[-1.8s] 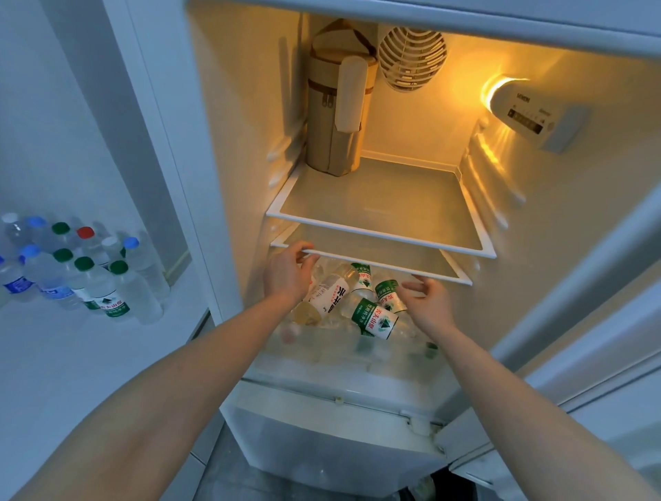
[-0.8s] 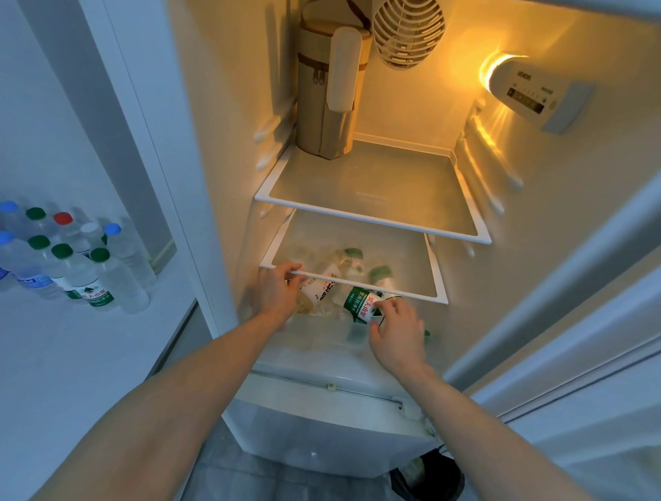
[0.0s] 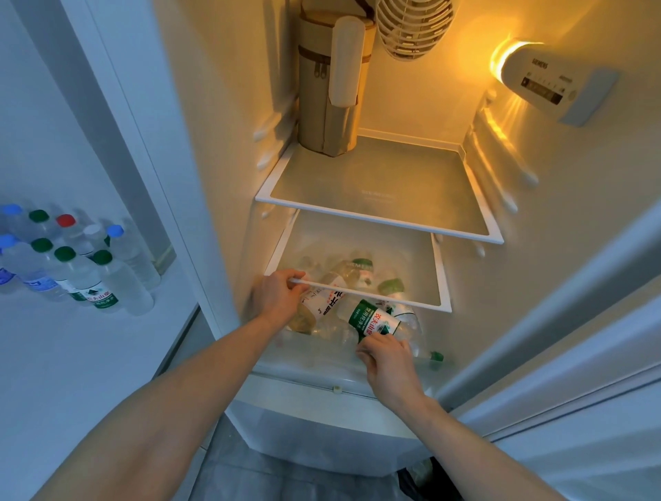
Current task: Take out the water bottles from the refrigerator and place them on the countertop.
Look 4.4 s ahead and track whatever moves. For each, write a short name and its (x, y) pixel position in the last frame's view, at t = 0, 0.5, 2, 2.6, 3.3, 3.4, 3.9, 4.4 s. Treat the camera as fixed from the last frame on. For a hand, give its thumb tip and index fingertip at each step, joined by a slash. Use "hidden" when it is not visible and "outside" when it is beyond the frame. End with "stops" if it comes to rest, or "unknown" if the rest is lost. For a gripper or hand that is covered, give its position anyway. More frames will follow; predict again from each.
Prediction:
white-framed glass shelf: (362, 260) (358, 258) (356, 246) stops
clear plastic fridge drawer: (343, 353) (342, 356) (346, 338) stops
white-capped bottle of yellowish drink: (320, 301) (320, 301) (322, 329) (444, 436) outside outside outside outside
green-capped water bottle with green label: (380, 324) (380, 324) (396, 358) (550, 450) outside outside outside outside
left hand: (307, 282)/(304, 272) (307, 284)/(302, 270) (306, 283)/(290, 285) (350, 346)/(340, 354) outside outside outside outside
right hand: (361, 351)/(358, 355) (362, 357)/(358, 358) (400, 345)/(418, 330) (464, 331)/(457, 329) outside outside outside outside

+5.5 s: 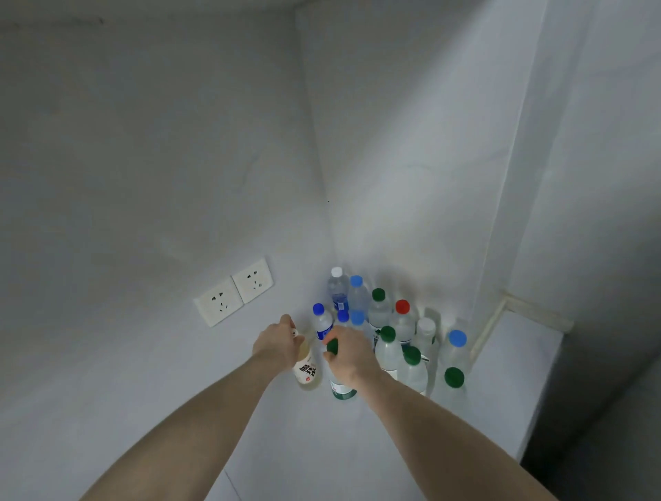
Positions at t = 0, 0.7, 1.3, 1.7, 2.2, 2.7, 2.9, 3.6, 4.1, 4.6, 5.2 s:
white-capped bottle of yellowish drink: (304, 364) (301, 364) (296, 358) (298, 358) (296, 352) stops
green-capped water bottle with green label: (342, 376) (332, 373) (323, 367) (324, 358) stops
left hand: (299, 333)/(290, 329) (297, 329)/(289, 327) (289, 322)/(282, 321) (285, 332)/(291, 320) outside outside unknown
right hand: (328, 347)/(327, 339) (320, 346)/(322, 337) (309, 346)/(313, 331) (332, 359)/(328, 330) outside/(450, 491) unknown

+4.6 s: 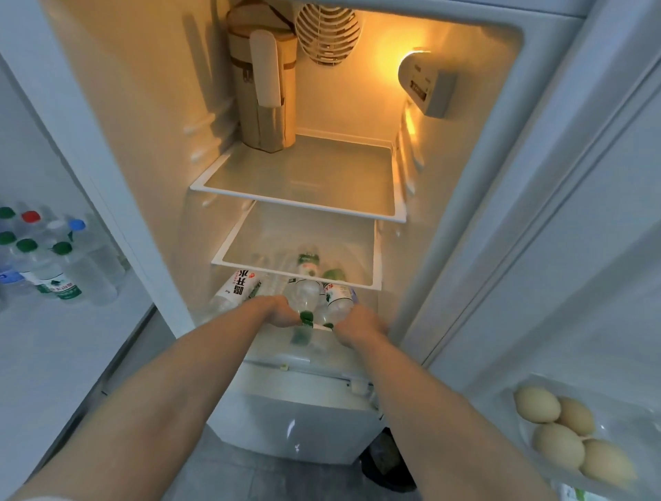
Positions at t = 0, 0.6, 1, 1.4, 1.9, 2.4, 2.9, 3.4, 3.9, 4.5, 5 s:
green-capped water bottle with green label: (310, 337) (321, 322) (291, 306) (269, 310) (250, 332) (227, 353) (74, 452) outside outside outside outside
green-capped water bottle with green label: (339, 300) (339, 300) (339, 300) (339, 300) (338, 299) (317, 306) (236, 378) (11, 440) outside (13, 310) (19, 295)
left hand: (302, 324)/(284, 315) (317, 317)/(300, 310) (295, 292)/(279, 281) (249, 296)/(252, 304) (247, 355)/(259, 342) (257, 347)/(246, 344) (99, 453)/(48, 449) outside outside outside outside
right hand: (343, 325)/(354, 292) (344, 321)/(356, 305) unknown

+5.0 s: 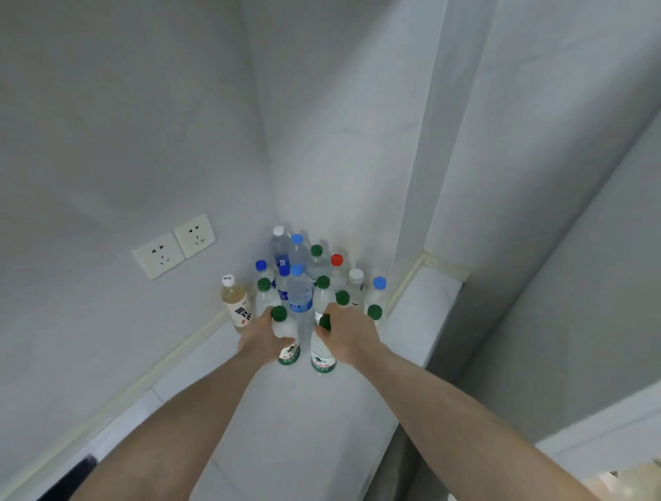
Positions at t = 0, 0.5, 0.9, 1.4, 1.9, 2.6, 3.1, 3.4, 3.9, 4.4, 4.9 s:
green-capped water bottle with green label: (323, 346) (314, 343) (315, 342) (314, 335) stops
left hand: (295, 338)/(276, 311) (296, 327)/(281, 307) (285, 315)/(280, 298) (291, 383)/(298, 360) outside outside outside outside outside outside outside
right hand: (319, 321)/(330, 319) (308, 317)/(320, 314) (321, 319)/(322, 312) (362, 388)/(358, 358) outside outside outside outside outside outside outside

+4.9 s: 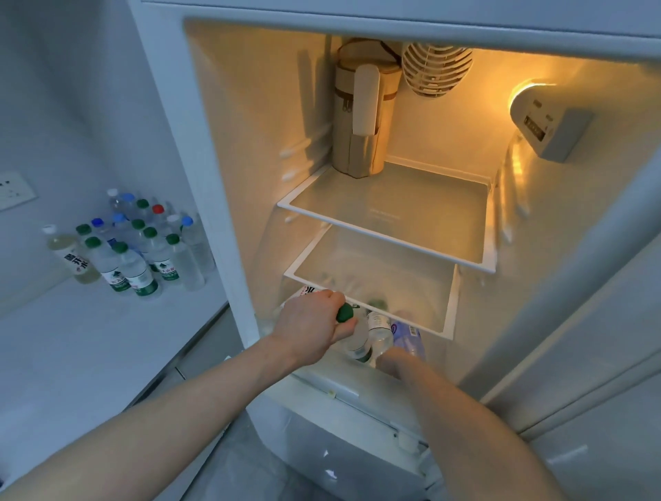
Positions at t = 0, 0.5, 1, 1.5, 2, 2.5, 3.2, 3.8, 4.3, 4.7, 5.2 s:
green-capped water bottle with green label: (353, 331) (319, 311) (313, 314) (243, 339) (22, 429) outside (96, 302) (143, 282) stops
green-capped water bottle with green label: hidden (392, 345) (380, 336) (315, 322) (140, 368) (94, 336) (158, 293) (173, 288) stops
left hand: (356, 315)/(335, 315) (320, 283)/(290, 293) (314, 278)/(281, 292) (222, 300)/(175, 318) outside outside (77, 270)/(57, 276) (128, 253)/(118, 256) (129, 255)/(123, 256) (107, 262)/(115, 244) (125, 299)/(137, 284)
right hand: (373, 360)/(388, 342) (381, 325)/(385, 337) (394, 319)/(390, 325) (317, 290)/(321, 293) (79, 331)/(96, 336) (31, 303)/(54, 305) (122, 259)/(134, 261) (142, 256)/(153, 258) (141, 261)/(151, 262) (134, 262)/(151, 246) (175, 298)/(189, 286)

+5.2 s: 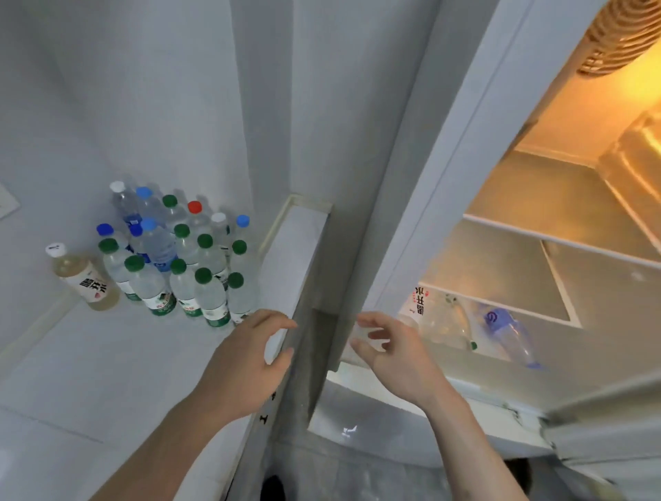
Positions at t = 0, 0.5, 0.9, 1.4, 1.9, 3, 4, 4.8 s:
red-capped clear bottle: (431, 323) (431, 323) (431, 323) (431, 323) (432, 320) (479, 325) (510, 499) outside
green-capped clear unlabelled bottle: (461, 323) (461, 323) (461, 323) (461, 323) (461, 323) (501, 328) (586, 398) outside
left hand: (288, 347)/(297, 326) (449, 372)/(451, 355) (497, 354)/(489, 336) (459, 341)/(452, 335) (450, 338)/(439, 332) (515, 322)/(503, 326) outside outside
right hand: (353, 337)/(355, 318) (517, 372)/(515, 354) (551, 370)/(543, 351) (522, 355)/(517, 352) (503, 347)/(494, 342) (512, 325)/(512, 327) (633, 411)/(647, 412) outside

